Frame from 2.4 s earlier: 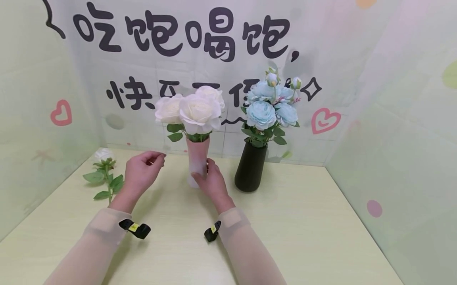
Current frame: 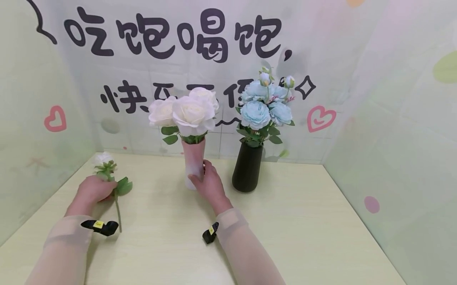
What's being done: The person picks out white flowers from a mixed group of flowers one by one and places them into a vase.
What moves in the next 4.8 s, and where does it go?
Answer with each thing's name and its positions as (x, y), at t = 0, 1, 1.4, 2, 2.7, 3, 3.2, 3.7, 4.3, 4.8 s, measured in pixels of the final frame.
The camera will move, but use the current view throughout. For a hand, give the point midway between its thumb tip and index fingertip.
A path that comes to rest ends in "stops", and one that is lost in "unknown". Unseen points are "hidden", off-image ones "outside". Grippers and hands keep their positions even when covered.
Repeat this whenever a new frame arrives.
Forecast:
white rose with leafy stem: (111, 181) (109, 147) (100, 137) (75, 118) (91, 100) (112, 95) (131, 97) (156, 98) (170, 107) (168, 109)
left hand: (107, 189) (114, 157) (111, 148) (106, 126) (125, 110) (140, 113) (150, 118) (163, 122) (167, 140) (166, 136)

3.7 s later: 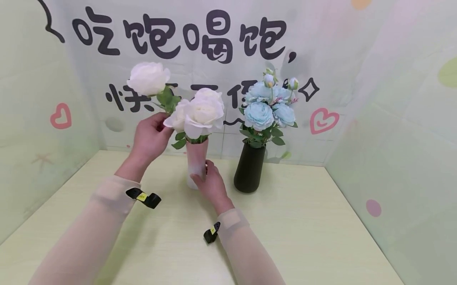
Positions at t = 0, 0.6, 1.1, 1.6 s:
white rose with leafy stem: (164, 97) (177, 107) (174, 108) hidden
left hand: (167, 122) (170, 139) (169, 135) unknown

